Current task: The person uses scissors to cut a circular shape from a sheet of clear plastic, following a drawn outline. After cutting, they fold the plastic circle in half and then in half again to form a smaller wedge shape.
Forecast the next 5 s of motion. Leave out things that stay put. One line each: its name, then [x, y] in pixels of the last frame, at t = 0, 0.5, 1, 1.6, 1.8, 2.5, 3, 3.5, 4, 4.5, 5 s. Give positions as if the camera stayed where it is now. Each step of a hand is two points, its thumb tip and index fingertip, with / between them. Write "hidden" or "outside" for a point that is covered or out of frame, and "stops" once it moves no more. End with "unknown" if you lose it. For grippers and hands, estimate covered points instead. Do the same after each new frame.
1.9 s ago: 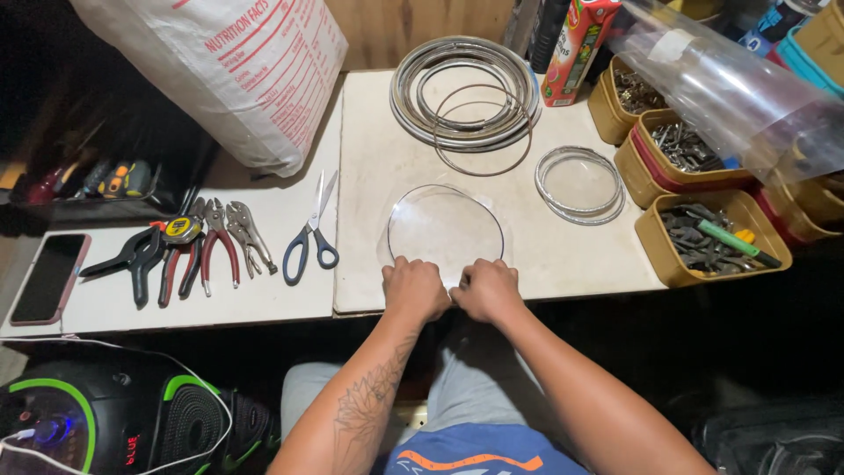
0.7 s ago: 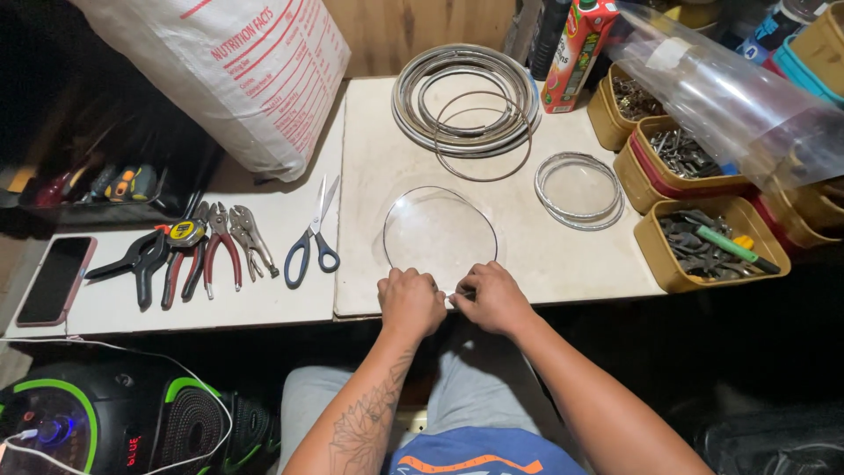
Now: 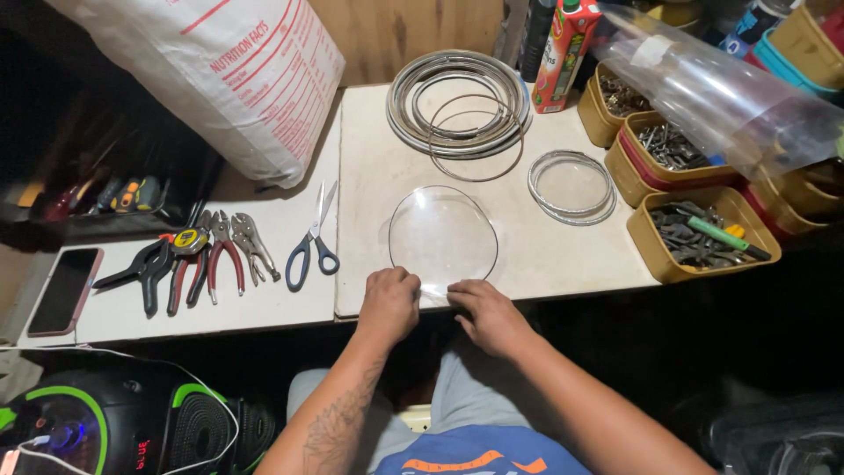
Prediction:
left hand: [415, 297]/[414, 293] [432, 294]/[424, 292] [427, 288]/[425, 289] [432, 300]/[426, 297] [432, 294]/[426, 292] [430, 287]/[430, 278] [430, 300]/[425, 296] [426, 287]/[422, 290] [426, 294]/[419, 287] [432, 298]/[422, 296] [426, 288]/[422, 290]
right hand: [459, 319]/[449, 299] [450, 300]/[452, 296] [443, 291]/[452, 292] [454, 311]/[451, 295] [451, 304]/[453, 296] [446, 288]/[455, 287] [452, 312]/[451, 300] [445, 294]/[456, 296] [449, 307]/[450, 294] [452, 306]/[452, 296] [446, 292]/[456, 294]

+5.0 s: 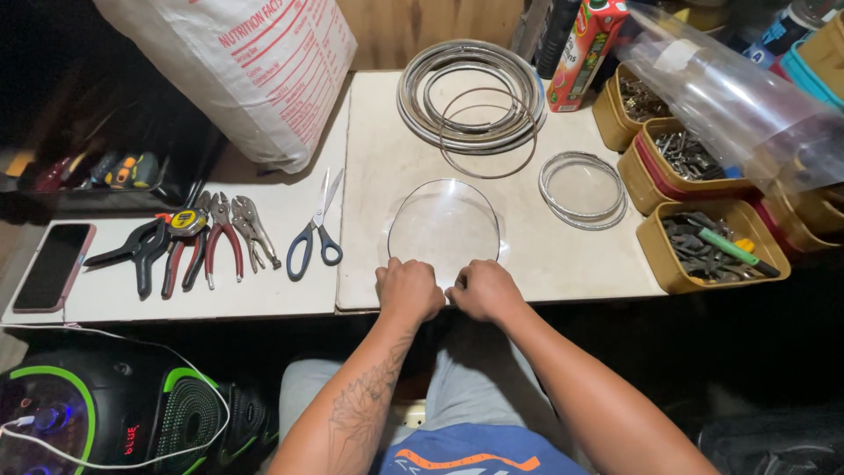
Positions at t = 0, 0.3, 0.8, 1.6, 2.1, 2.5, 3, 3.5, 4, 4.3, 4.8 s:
right hand: [453, 293]/[463, 295] [451, 289]/[456, 285] [459, 308]/[457, 298] [448, 288]/[457, 287] [461, 316]/[457, 301] [458, 298]/[464, 297] [451, 291]/[459, 289] [460, 310]/[456, 299] [451, 294]/[459, 297] [445, 290]/[454, 287] [455, 309]/[453, 294]

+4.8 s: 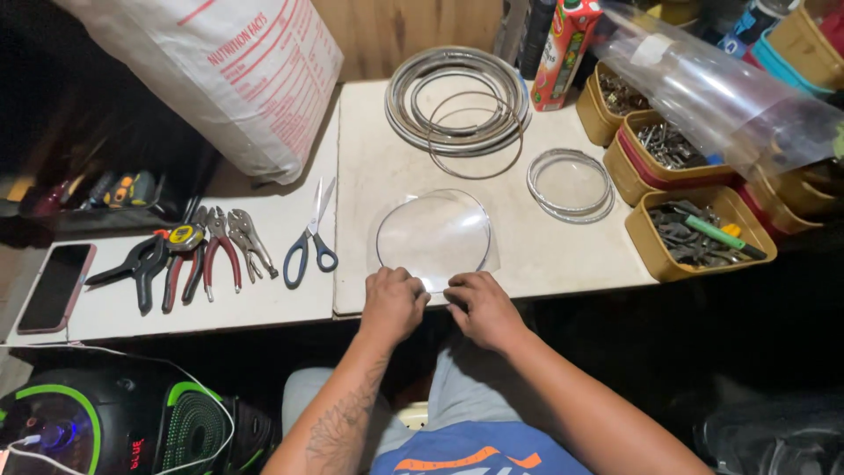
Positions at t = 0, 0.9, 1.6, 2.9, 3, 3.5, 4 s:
right hand: [450, 307]/[447, 292] [440, 286]/[446, 283] [449, 304]/[449, 292] [447, 305]/[447, 298] [446, 302]/[447, 296] [439, 289]/[449, 291] [456, 314]/[448, 295]

